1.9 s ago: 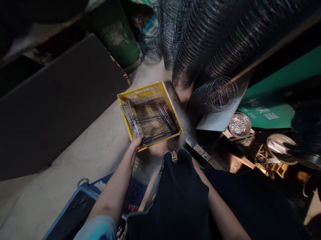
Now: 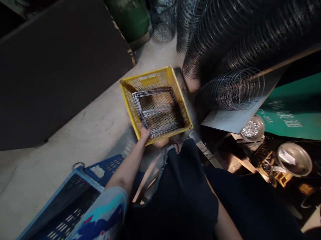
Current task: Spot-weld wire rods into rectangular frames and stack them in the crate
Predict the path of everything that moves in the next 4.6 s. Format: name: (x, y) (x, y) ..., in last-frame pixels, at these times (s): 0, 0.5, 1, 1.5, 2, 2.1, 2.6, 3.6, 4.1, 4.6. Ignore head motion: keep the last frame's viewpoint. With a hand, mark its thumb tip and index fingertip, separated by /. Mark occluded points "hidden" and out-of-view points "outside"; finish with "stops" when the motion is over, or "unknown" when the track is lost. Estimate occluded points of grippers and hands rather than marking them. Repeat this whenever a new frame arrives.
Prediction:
stack of wire frames with crossbars: hidden (157, 113) (157, 111) (157, 109) (156, 110) (154, 108) (161, 110) (166, 114) stops

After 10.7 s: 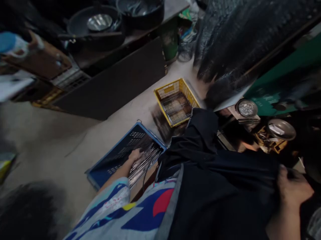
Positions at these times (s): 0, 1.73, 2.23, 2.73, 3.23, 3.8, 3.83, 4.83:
bundle of rectangular wire frames: (145, 159) hidden hidden (156, 112) (207, 103) (212, 131) (212, 133) (205, 136)
right hand: (280, 165)/(284, 168) (271, 159)/(281, 159) (271, 164)/(277, 162) (276, 169)/(275, 168) (256, 154)/(252, 150) (233, 132)/(227, 130) (230, 133)/(226, 130) (217, 148)/(215, 141)

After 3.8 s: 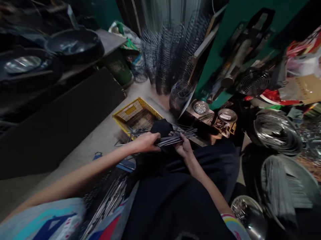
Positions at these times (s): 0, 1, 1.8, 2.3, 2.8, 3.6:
bundle of rectangular wire frames: (163, 139) (162, 151) (169, 152) (167, 156) (168, 150) (171, 140)
left hand: (159, 150)/(159, 141) (150, 158)/(149, 158) (153, 158)/(151, 160) (164, 159)/(162, 161) (164, 160)/(159, 156) (135, 139)/(141, 137)
right hand: (180, 133)/(176, 132) (172, 152)/(172, 145) (181, 147)/(178, 150) (182, 149)/(182, 148) (175, 140)/(177, 138) (135, 151)/(137, 135)

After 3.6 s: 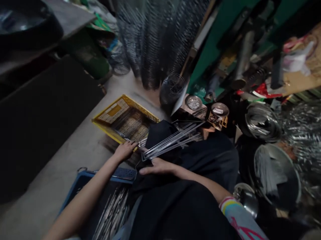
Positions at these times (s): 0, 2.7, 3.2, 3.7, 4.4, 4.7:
bundle of rectangular wire frames: (170, 141) (167, 157) stops
single rectangular wire frame: hidden hidden (173, 133) (184, 143) (198, 156) (193, 144)
straight wire rod: hidden hidden (279, 174) (287, 174) (263, 159) (284, 170)
right hand: (141, 173)/(137, 149) (269, 181)/(267, 181) (283, 179)/(274, 173) (279, 180)/(280, 169) (250, 177)/(255, 162) (271, 184)/(277, 167)

